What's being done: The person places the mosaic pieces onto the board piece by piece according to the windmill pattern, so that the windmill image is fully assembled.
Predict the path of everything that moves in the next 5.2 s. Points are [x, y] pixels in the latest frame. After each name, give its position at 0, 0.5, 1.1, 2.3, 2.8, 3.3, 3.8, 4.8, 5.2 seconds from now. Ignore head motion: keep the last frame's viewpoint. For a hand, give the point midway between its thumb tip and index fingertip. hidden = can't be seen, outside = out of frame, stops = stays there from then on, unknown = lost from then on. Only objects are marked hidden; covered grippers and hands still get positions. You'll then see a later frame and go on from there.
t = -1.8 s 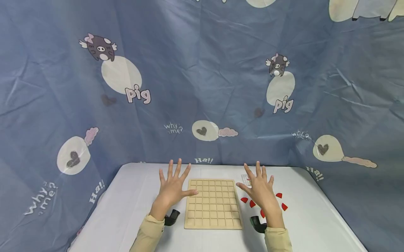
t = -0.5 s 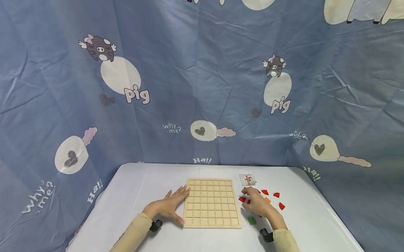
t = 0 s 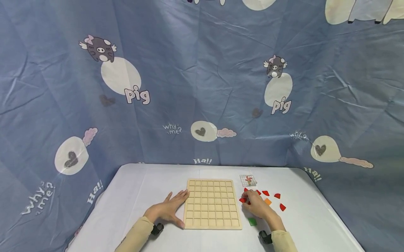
red quarter-circle mosaic piece: [242, 200] [242, 200] [242, 200] [243, 201] [242, 201] [241, 200] [232, 193] [216, 189] [213, 189]
right hand: [238, 201] [238, 201] [239, 201] [240, 201] [240, 202] [238, 200] [229, 194] [212, 189] [210, 188]

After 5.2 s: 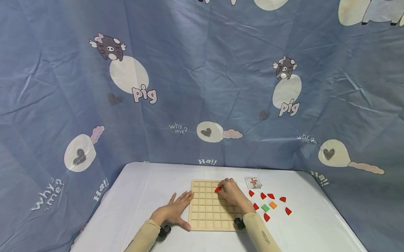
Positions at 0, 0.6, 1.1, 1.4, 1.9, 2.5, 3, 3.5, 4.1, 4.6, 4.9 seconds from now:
right hand: [214, 189] [213, 190] [212, 190] [212, 190] [212, 189] [213, 190] [220, 192] [230, 195] [247, 194] stops

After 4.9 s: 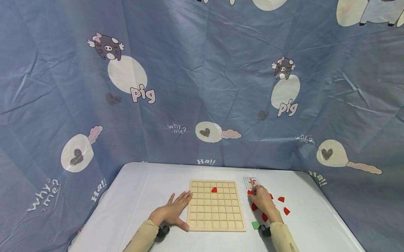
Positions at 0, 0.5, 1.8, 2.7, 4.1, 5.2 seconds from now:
red quarter-circle mosaic piece: [250, 193] [249, 193] [247, 194] [236, 192] [213, 195] [214, 194]
right hand: [247, 195] [245, 195] [244, 195] [231, 193] [210, 196] [211, 195]

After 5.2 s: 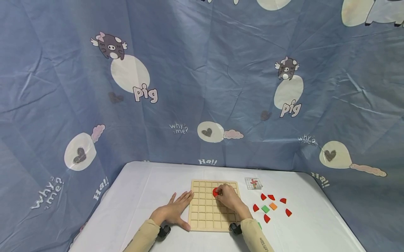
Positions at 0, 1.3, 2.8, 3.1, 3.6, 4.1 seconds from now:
right hand: [212, 195] [212, 195] [220, 197] [231, 201] [249, 204] [253, 208]

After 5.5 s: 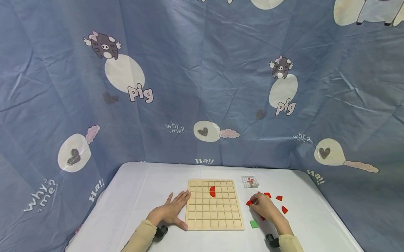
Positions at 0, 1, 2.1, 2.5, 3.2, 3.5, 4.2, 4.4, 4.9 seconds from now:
red quarter-circle mosaic piece: [249, 203] [248, 200] [230, 192] [223, 193] [219, 195] stops
right hand: [246, 204] [245, 201] [225, 193] [219, 193] [216, 195] stops

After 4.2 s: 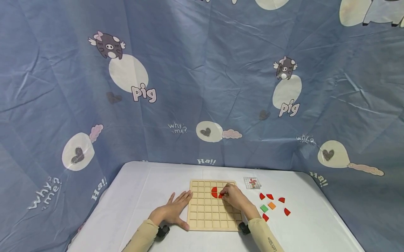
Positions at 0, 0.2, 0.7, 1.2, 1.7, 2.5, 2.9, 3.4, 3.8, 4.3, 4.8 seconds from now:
red quarter-circle mosaic piece: [266, 218] [266, 218] [266, 218] [266, 218] [266, 218] [266, 218] [265, 218] [264, 217] [259, 211] [258, 209] [257, 208]
right hand: [217, 196] [216, 196] [217, 196] [218, 195] [230, 200] [258, 214] [261, 218] [260, 217] [257, 213] [254, 210] [254, 209]

